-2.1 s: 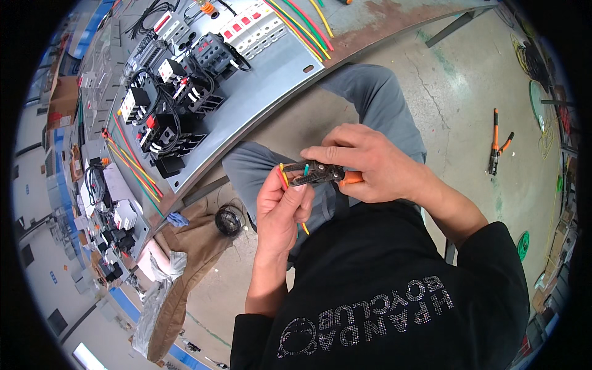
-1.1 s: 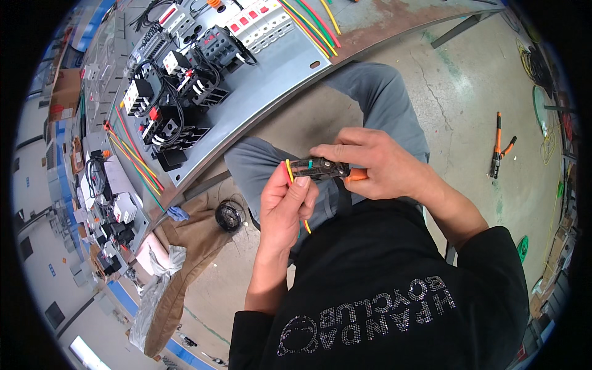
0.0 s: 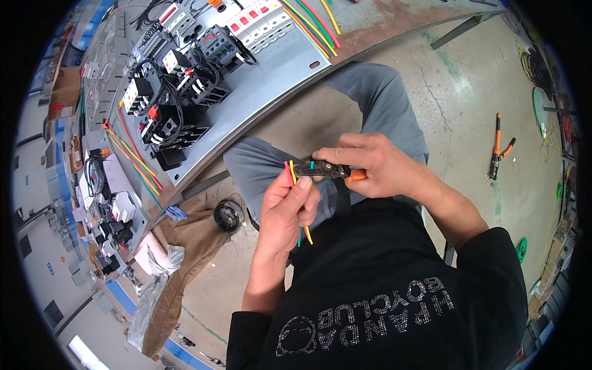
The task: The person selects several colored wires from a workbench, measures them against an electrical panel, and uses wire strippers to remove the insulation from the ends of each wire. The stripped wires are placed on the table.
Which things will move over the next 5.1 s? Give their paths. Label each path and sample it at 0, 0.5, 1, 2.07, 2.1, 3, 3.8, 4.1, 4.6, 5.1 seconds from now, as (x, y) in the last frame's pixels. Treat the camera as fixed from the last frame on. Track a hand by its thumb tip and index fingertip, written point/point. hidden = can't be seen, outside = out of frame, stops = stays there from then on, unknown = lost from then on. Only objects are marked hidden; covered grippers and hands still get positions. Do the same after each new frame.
orange-handled black wire stripper: (336, 171) (353, 118) (328, 151) (337, 172) (337, 172) (338, 172) (340, 168) (339, 167) (362, 118) (340, 130)
bunch of short red, yellow and green wires: (300, 200) (309, 200) (311, 209) (299, 206) (299, 206) (299, 207) (303, 205) (303, 204) (308, 207) (307, 210)
left hand: (305, 177)/(316, 176) (311, 174)/(324, 176) (323, 185)/(335, 197) (304, 181)/(312, 172) (304, 181)/(312, 172) (304, 181)/(312, 175) (311, 178)/(318, 173) (311, 177)/(316, 173) (314, 181)/(325, 184) (315, 182)/(326, 186)
right hand: (348, 172)/(322, 153) (344, 136)/(329, 114) (323, 179)/(296, 147) (346, 179)/(320, 152) (346, 179)/(320, 152) (349, 177)/(320, 154) (350, 173)/(327, 151) (351, 172)/(327, 148) (365, 143)/(349, 115) (332, 154)/(311, 127)

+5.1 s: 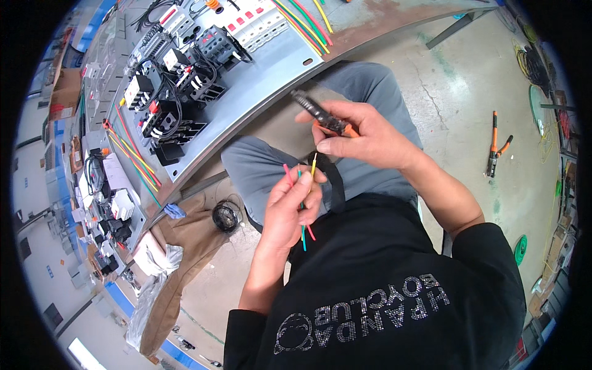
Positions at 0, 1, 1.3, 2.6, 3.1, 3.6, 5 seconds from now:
orange-handled black wire stripper: (331, 122) (329, 165) (332, 167) (330, 179) (331, 169) (325, 162) (326, 161)
bunch of short red, yellow and green wires: (302, 202) (298, 193) (297, 193) (290, 201) (292, 190) (286, 183) (292, 186)
left hand: (308, 174)/(320, 178) (298, 173)/(307, 163) (300, 174)/(306, 168) (300, 185)/(303, 178) (300, 174)/(303, 166) (297, 166)/(299, 160) (296, 166)/(310, 165)
right hand: (324, 145)/(303, 119) (340, 170)/(312, 146) (344, 172)/(314, 149) (345, 184)/(315, 162) (344, 175)/(316, 151) (336, 170)/(307, 146) (337, 163)/(309, 146)

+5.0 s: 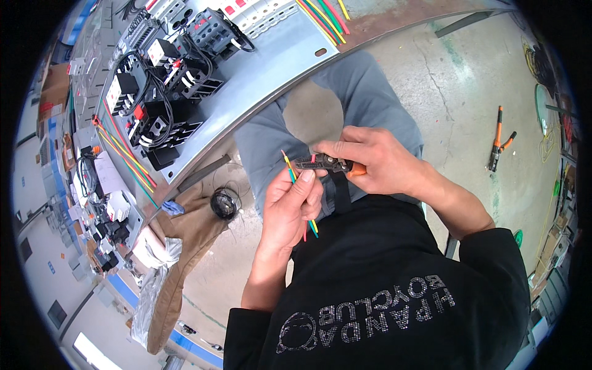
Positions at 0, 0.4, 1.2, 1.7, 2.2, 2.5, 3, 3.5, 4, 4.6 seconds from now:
orange-handled black wire stripper: (339, 165) (339, 167) (448, 62) (339, 197) (345, 175) (343, 199) (329, 132) (343, 155) (341, 164) (336, 182)
bunch of short red, yellow and green wires: (302, 193) (303, 196) (293, 202) (278, 183) (288, 187) (305, 215) (332, 202) (313, 203) (311, 207) (302, 210)
left hand: (306, 171)/(321, 170) (311, 173)/(322, 170) (294, 179)/(307, 179) (254, 165)/(260, 158) (258, 181)/(265, 166) (286, 218)/(292, 198) (336, 201)/(348, 205) (316, 186)/(329, 189) (315, 188)/(321, 182) (308, 195)/(308, 183)
right hand: (349, 167)/(321, 149) (351, 169)/(323, 149) (423, 82)/(414, 51) (320, 216)/(317, 184) (336, 197)/(327, 186) (345, 210)/(331, 198) (318, 152)/(312, 145) (331, 181)/(314, 155) (331, 182)/(315, 158) (346, 186)/(322, 166)

